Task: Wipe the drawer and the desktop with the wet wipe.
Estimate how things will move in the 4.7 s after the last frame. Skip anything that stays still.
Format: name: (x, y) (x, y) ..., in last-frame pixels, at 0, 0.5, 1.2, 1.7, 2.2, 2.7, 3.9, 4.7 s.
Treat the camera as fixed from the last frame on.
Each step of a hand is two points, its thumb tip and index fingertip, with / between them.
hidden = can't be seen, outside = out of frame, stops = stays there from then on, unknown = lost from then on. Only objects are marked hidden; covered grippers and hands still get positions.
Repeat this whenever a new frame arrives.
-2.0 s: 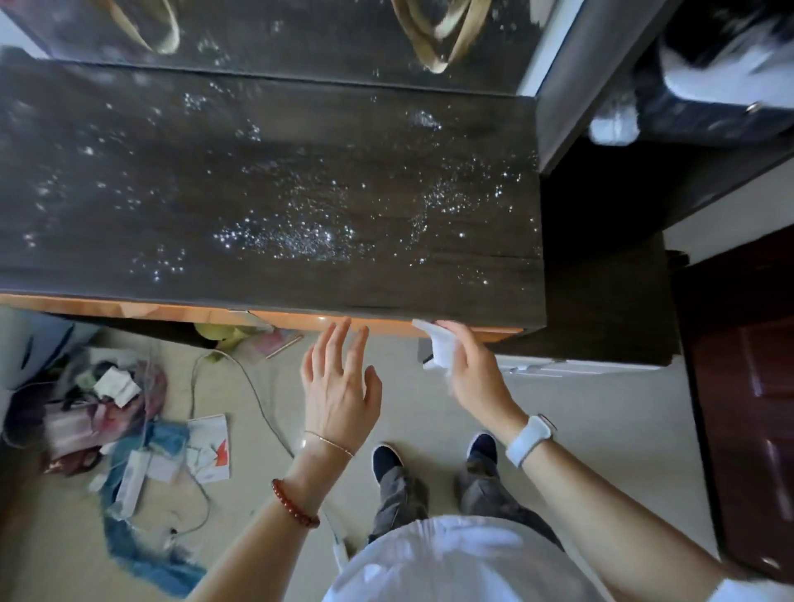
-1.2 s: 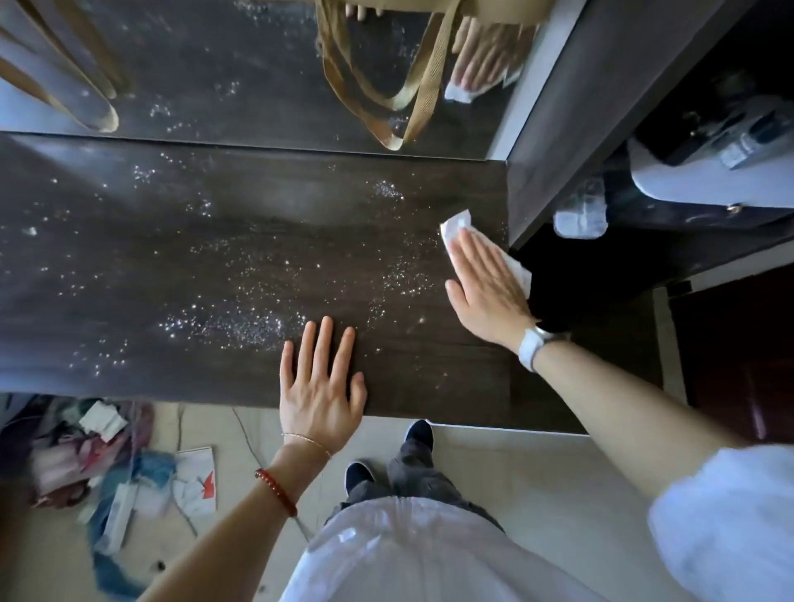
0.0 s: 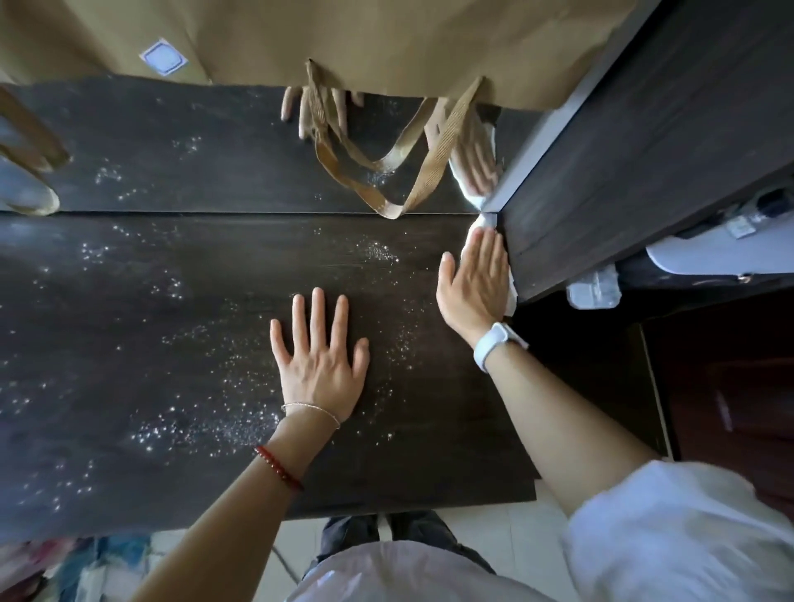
white wet wipe: (491, 263) (492, 268) (402, 272) (433, 258) (463, 390) (369, 441) (313, 345) (270, 287)
left hand: (360, 340)/(337, 303) (361, 340)/(338, 305) (321, 337)/(320, 298) (302, 373)/(287, 331) (304, 375)/(288, 332) (196, 413)/(196, 369) (72, 421)/(83, 389) (131, 350)/(126, 308)
right hand: (449, 252)/(484, 227) (454, 266)/(479, 240) (375, 300)/(363, 263) (396, 272)/(396, 235) (433, 421)/(421, 374) (320, 447)/(355, 400) (271, 343)/(308, 307) (234, 308)/(248, 271)

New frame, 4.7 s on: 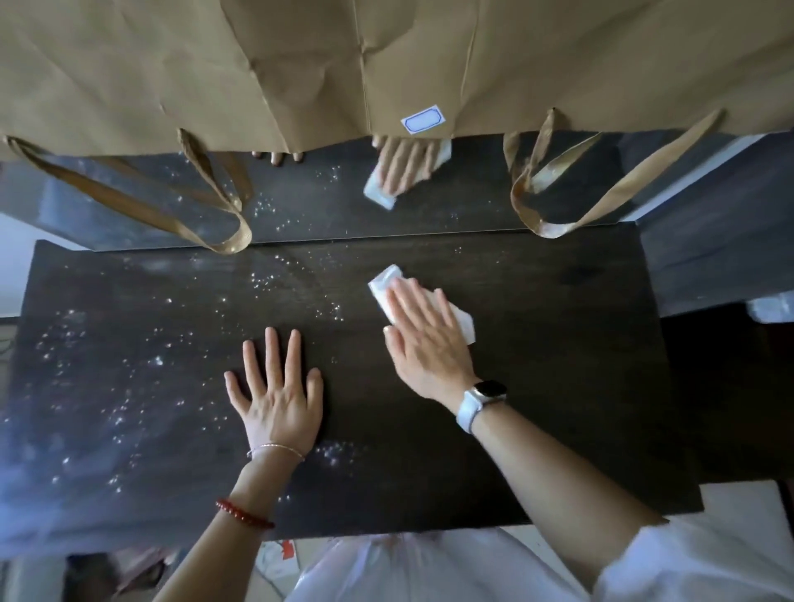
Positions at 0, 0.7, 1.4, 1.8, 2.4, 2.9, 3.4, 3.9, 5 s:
white wet wipe: (419, 307) (450, 276) (311, 283) (143, 288) (132, 291) (65, 307) (56, 328) (78, 489) (160, 432)
left hand: (312, 371)/(291, 330) (313, 369)/(292, 330) (143, 377)/(144, 347) (43, 388)/(14, 360) (43, 382)/(10, 368) (16, 400)/(15, 370) outside/(10, 423) outside/(7, 437) (5, 474)/outside
right hand: (391, 328)/(394, 292) (423, 281)/(425, 252) (272, 277)/(300, 240) (102, 299)/(109, 257) (88, 294)/(108, 251) (41, 331)/(27, 295) (29, 349)/(16, 312) (67, 532)/(48, 501) (143, 469)/(130, 425)

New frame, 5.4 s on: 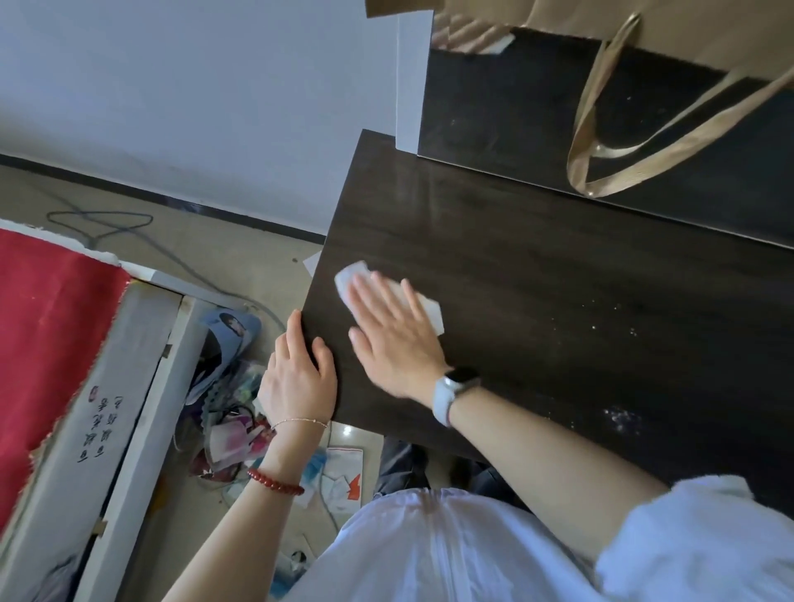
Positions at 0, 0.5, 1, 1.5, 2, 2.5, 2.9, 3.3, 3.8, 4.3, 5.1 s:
white wet wipe: (387, 302) (412, 261) (435, 324) (436, 285) (547, 309) (775, 396) (564, 339) (718, 437) (469, 395) (689, 471) (362, 378)
left hand: (314, 337)/(293, 310) (311, 337)/(292, 309) (377, 350)/(362, 313) (473, 314)/(441, 274) (570, 351)/(550, 307) (790, 448)/(789, 393) (601, 380)/(558, 327) (733, 485)/(738, 428) (507, 434)/(476, 373) (715, 524)/(694, 458) (395, 407)/(369, 352)
right hand: (357, 327)/(355, 283) (378, 271)/(384, 229) (460, 312)/(456, 286) (733, 399)/(751, 369) (748, 403)/(764, 369) outside (783, 450)/outside (789, 482)/outside (710, 471)/(733, 439) (785, 518)/(792, 475) (544, 432)/(562, 391)

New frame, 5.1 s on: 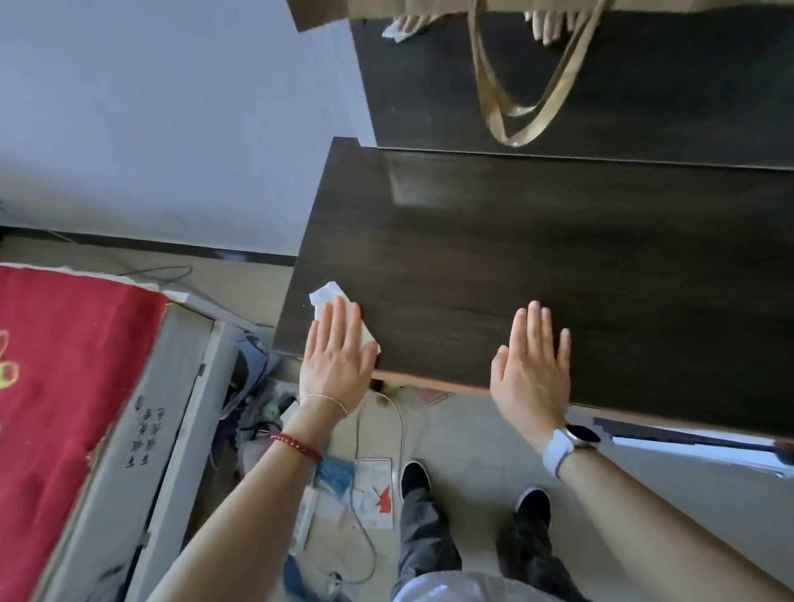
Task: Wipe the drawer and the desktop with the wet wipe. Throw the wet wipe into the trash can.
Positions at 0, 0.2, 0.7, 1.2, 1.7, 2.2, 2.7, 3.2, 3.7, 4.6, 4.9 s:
white wet wipe: (341, 318) (317, 319) (359, 327) (490, 338) (688, 365) outside (643, 368) (361, 321) (331, 347) outside outside
left hand: (370, 337)/(348, 299) (330, 330)/(307, 300) (363, 352)/(349, 314) (529, 371)/(528, 335) outside outside outside/(780, 376) (414, 334)/(386, 294) (354, 353)/(329, 330) outside outside
right hand: (507, 348)/(525, 317) (489, 337)/(514, 309) (492, 338)/(516, 308) (631, 391)/(641, 352) outside outside outside (561, 351)/(578, 324) (526, 353)/(550, 322) outside outside

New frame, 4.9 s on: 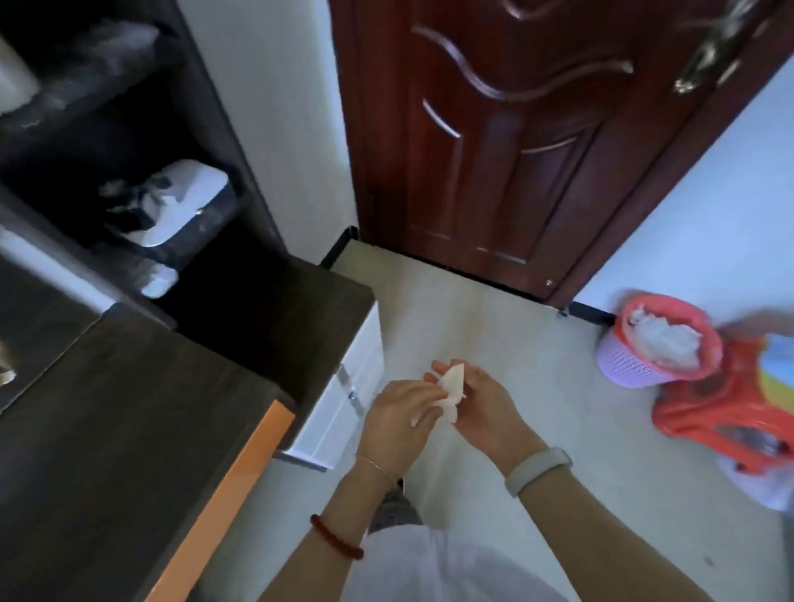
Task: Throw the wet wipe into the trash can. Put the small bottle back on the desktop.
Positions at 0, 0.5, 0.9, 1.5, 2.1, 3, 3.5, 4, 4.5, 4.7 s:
white wet wipe: (450, 390) (576, 370) (666, 365) (663, 326) (663, 326) hidden hidden hidden hidden hidden
black ink bottle: (128, 207) (128, 207) (128, 207) (128, 207) (128, 207) (128, 207) (124, 207) (161, 282) (11, 514) outside
small clear bottle: (164, 192) (164, 192) (164, 192) (164, 192) (164, 192) (164, 192) (165, 196) (204, 228) (95, 367) (98, 350)
left hand: (445, 404)/(445, 396) (552, 252)/(549, 248) (632, 249)/(636, 235) (664, 229)/(663, 210) (504, 193)/(490, 183) (148, 270)/(119, 264) (140, 203)/(81, 208) (182, 273)/(129, 267) (37, 491)/outside outside
right hand: (456, 365)/(451, 364) (633, 263)/(619, 267) (740, 275)/(743, 275) (730, 269)/(734, 266) (599, 163)/(582, 171) (205, 179)/(191, 169) (177, 217)/(174, 196) (201, 240)/(187, 222) (98, 374)/(85, 365) (117, 350)/(98, 351)

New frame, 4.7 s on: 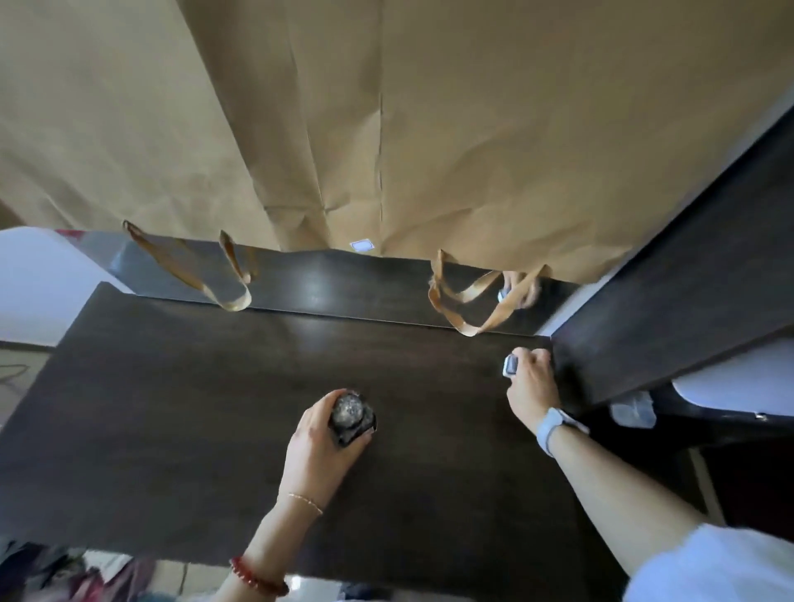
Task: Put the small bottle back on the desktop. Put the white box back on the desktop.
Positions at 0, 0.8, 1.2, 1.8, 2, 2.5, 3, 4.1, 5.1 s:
black ink bottle: (352, 418) (213, 421) (101, 374) (116, 318) (126, 306) (129, 305) (129, 305) hidden hidden
white-lidded box: (742, 385) (742, 385) (742, 385) (742, 385) (742, 385) (742, 385) (742, 385) (735, 373) outside
narrow clear plastic case: (634, 411) (634, 411) (634, 411) (634, 411) (634, 411) (634, 411) (634, 411) (648, 405) (659, 513)
left hand: (370, 433)/(349, 392) (238, 432)/(207, 400) (115, 384)/(93, 354) (115, 331)/(108, 301) (117, 323)/(114, 285) (127, 339)/(125, 315) (483, 438)/(487, 403) (637, 426)/(637, 450) (627, 494)/(613, 495)
right hand: (523, 386)/(512, 367) (344, 400)/(339, 368) (213, 353)/(214, 303) (222, 334)/(217, 283) (222, 333)/(216, 284) (220, 339)/(210, 296) (535, 469)/(534, 436) (742, 381)/(721, 397) outside

